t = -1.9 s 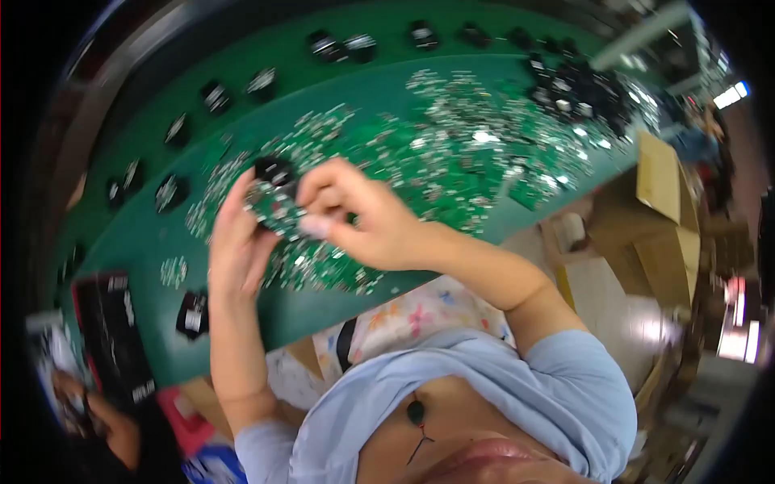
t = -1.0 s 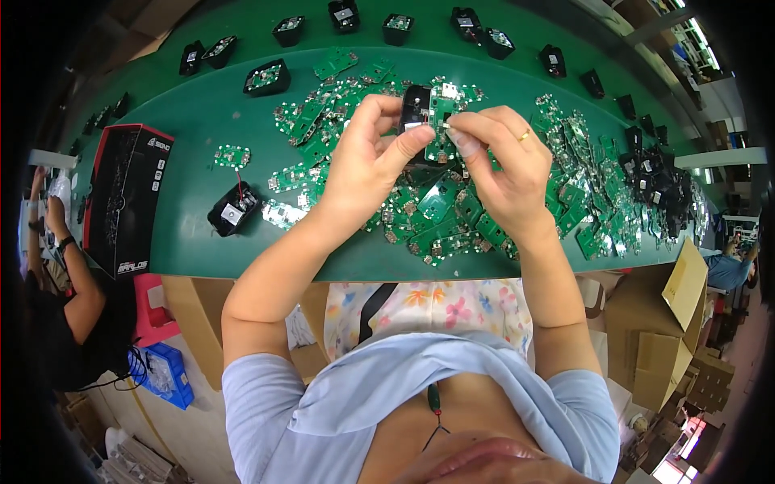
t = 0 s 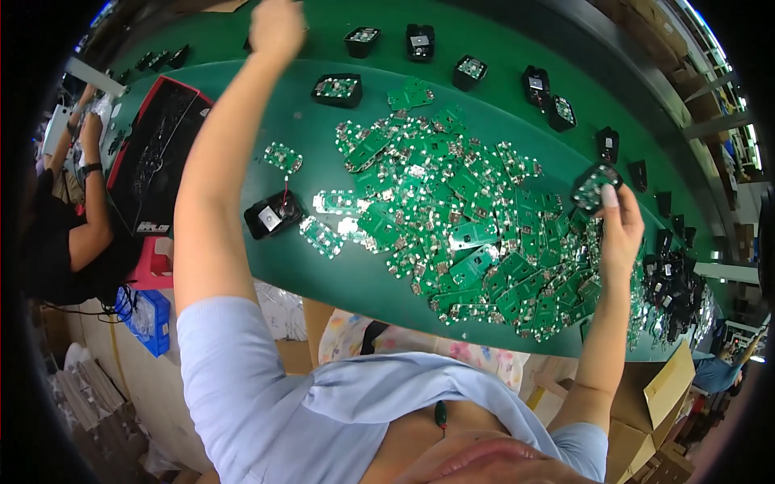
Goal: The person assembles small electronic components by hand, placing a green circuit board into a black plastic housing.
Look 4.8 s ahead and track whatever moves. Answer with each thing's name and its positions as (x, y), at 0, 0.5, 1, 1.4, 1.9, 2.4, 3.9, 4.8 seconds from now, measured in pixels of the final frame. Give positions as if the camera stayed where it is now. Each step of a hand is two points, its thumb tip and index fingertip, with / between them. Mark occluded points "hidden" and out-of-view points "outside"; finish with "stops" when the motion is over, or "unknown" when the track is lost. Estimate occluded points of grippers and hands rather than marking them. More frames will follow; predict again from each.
black plastic housing: (596, 189) (608, 135) (580, 128) (573, 135) stops
green circuit board: (593, 188) (608, 134) (595, 132) (575, 129) stops
black plastic housing: (240, 45) (232, 48) (289, 38) (458, 129) (462, 157) (448, 167) (444, 180) (448, 181)
green circuit board: hidden hidden hidden (496, 148) (516, 161) (480, 155) (480, 166) (478, 178)
left hand: (296, 0)/outside (236, 47)/(236, 31) (290, 36)/(295, 33) (453, 120)/(456, 116) (455, 146)/(454, 136) (459, 160)/(455, 142) (472, 172)/(480, 164) (473, 179)/(467, 155)
right hand: (608, 187)/(603, 176) (612, 126)/(614, 125) (580, 118)/(582, 107) (512, 155)/(492, 134) (536, 180)/(553, 149) (501, 172)/(525, 146) (495, 185)/(502, 182) (490, 197)/(500, 194)

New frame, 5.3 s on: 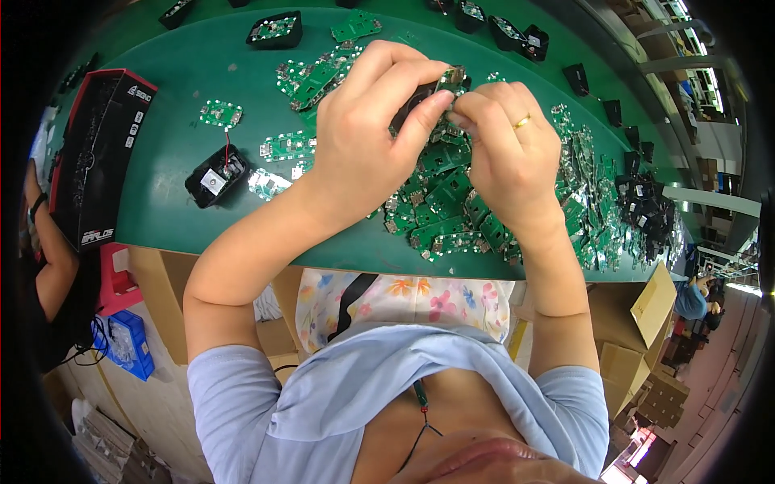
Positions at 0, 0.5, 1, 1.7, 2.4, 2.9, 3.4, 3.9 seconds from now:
black plastic housing: (418, 99) (417, 107) (420, 106) (416, 98) (415, 104) (411, 97) (414, 102) (442, 89)
right hand: (469, 119)/(466, 105) (456, 111)/(467, 111) (449, 111)/(465, 101) (460, 113)/(469, 105) (478, 117)/(475, 113) (461, 121)/(470, 113) (466, 118)/(463, 113) (454, 104)/(461, 102)

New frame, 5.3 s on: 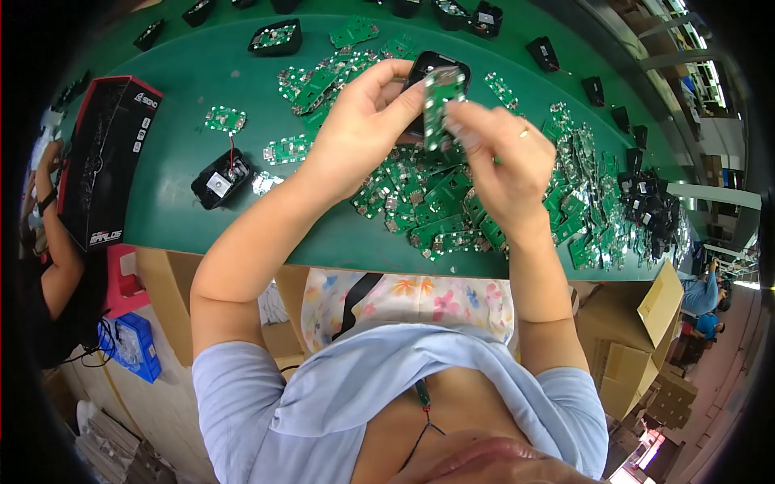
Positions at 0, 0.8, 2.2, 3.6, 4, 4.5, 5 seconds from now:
black plastic housing: (432, 90) (416, 78) hidden hidden (493, 33) stops
green circuit board: (443, 106) (419, 79) hidden hidden (498, 28) stops
black plastic housing: hidden outside outside (459, 55) (463, 82) (441, 86) (425, 89)
green circuit board: hidden hidden hidden (513, 65) (497, 77) (465, 98) (454, 101)
left hand: (436, 91)/(436, 76) (409, 76)/(412, 58) outside (455, 45)/(448, 29) (468, 68)/(462, 52) (473, 82)/(460, 66) (450, 80)/(460, 68)
right hand: (458, 122)/(454, 108) (431, 108)/(451, 80) (402, 39)/(412, 1) (528, 89)/(555, 33) (517, 100)/(536, 42) (488, 95)/(485, 77) (474, 96)/(483, 90)

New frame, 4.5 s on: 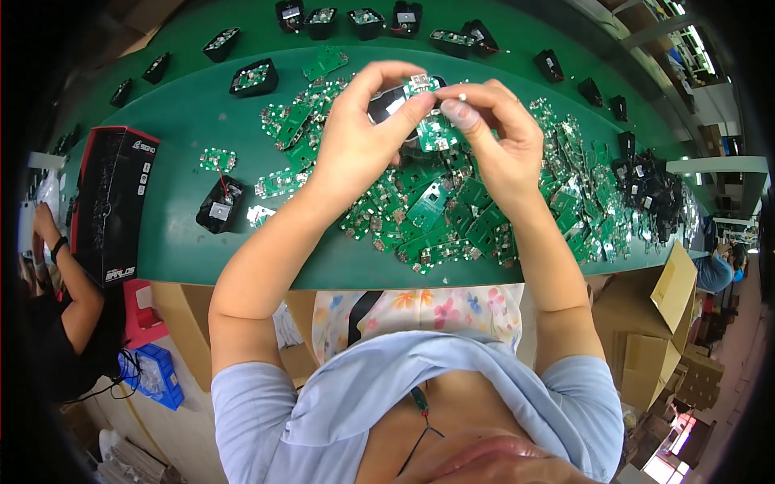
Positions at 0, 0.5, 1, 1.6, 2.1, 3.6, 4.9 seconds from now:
black plastic housing: (397, 109) (371, 118) (381, 124) (352, 140) (441, 109) (439, 118) (423, 108)
green circuit board: (430, 114) (384, 125) (390, 142) (380, 135) (579, 118) (462, 150) (446, 113)
left hand: (434, 97)/(422, 83) (412, 100)/(416, 87) (421, 98)/(415, 90) (422, 103)/(405, 90) (394, 103)/(400, 82) (411, 137)/(412, 97) (439, 120)/(418, 83)
right hand: (451, 107)/(446, 90) (438, 111)/(445, 104) (448, 133)/(456, 126) (437, 135)/(444, 128) (419, 138)/(419, 126) (443, 159)/(429, 146) (460, 116)/(457, 106)

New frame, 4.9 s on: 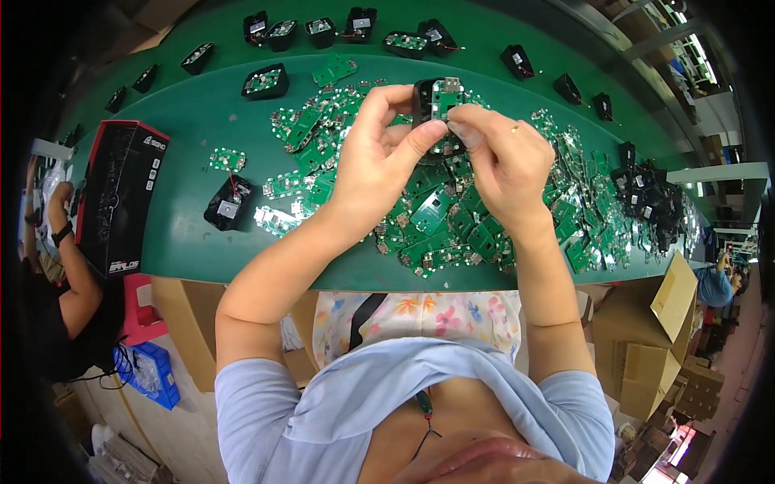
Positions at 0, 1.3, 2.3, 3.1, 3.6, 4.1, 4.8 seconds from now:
black plastic housing: (427, 109) (480, 40) (452, 51) stops
green circuit board: (448, 111) (480, 38) (453, 46) stops
black plastic housing: (256, 28) hidden (266, 18) (408, 92) (412, 112) (411, 120) (423, 110)
green circuit board: (335, 70) (335, 70) (337, 73) (403, 82) (472, 100) (462, 118) (439, 124)
left hand: (443, 126)/(423, 91) outside (253, 14)/(269, 2) (396, 87)/(401, 81) (402, 108)/(397, 92) (401, 115)/(397, 99) (447, 119)/(420, 97)
right hand: (463, 123)/(460, 113) (489, 39)/(488, 47) (353, 73)/(345, 62) (432, 91)/(430, 83) (480, 135)/(458, 82) (466, 131)/(450, 99) (463, 113)/(471, 102)

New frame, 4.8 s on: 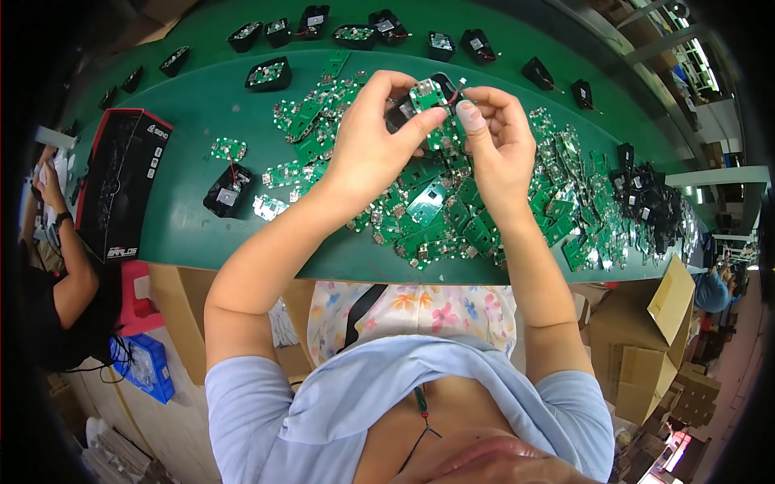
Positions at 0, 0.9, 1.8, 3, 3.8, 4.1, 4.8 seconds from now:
black plastic housing: (421, 104) (409, 110) (399, 105) (387, 100) (416, 97) (415, 99) (415, 105)
green circuit board: (435, 114) (432, 129) (429, 122) (412, 100) (428, 111) (429, 107) (439, 107)
left hand: (444, 112)/(419, 92) (431, 114)/(431, 100) (425, 104)/(425, 91) (408, 102)/(410, 94) (420, 105)/(422, 78) (421, 110)/(423, 77) (420, 105)/(428, 72)
right hand: (460, 107)/(468, 97) (453, 125)/(456, 115) (447, 117)/(448, 108) (435, 108)/(435, 103) (456, 117)/(462, 111) (452, 131)/(453, 121) (462, 132)/(449, 121)

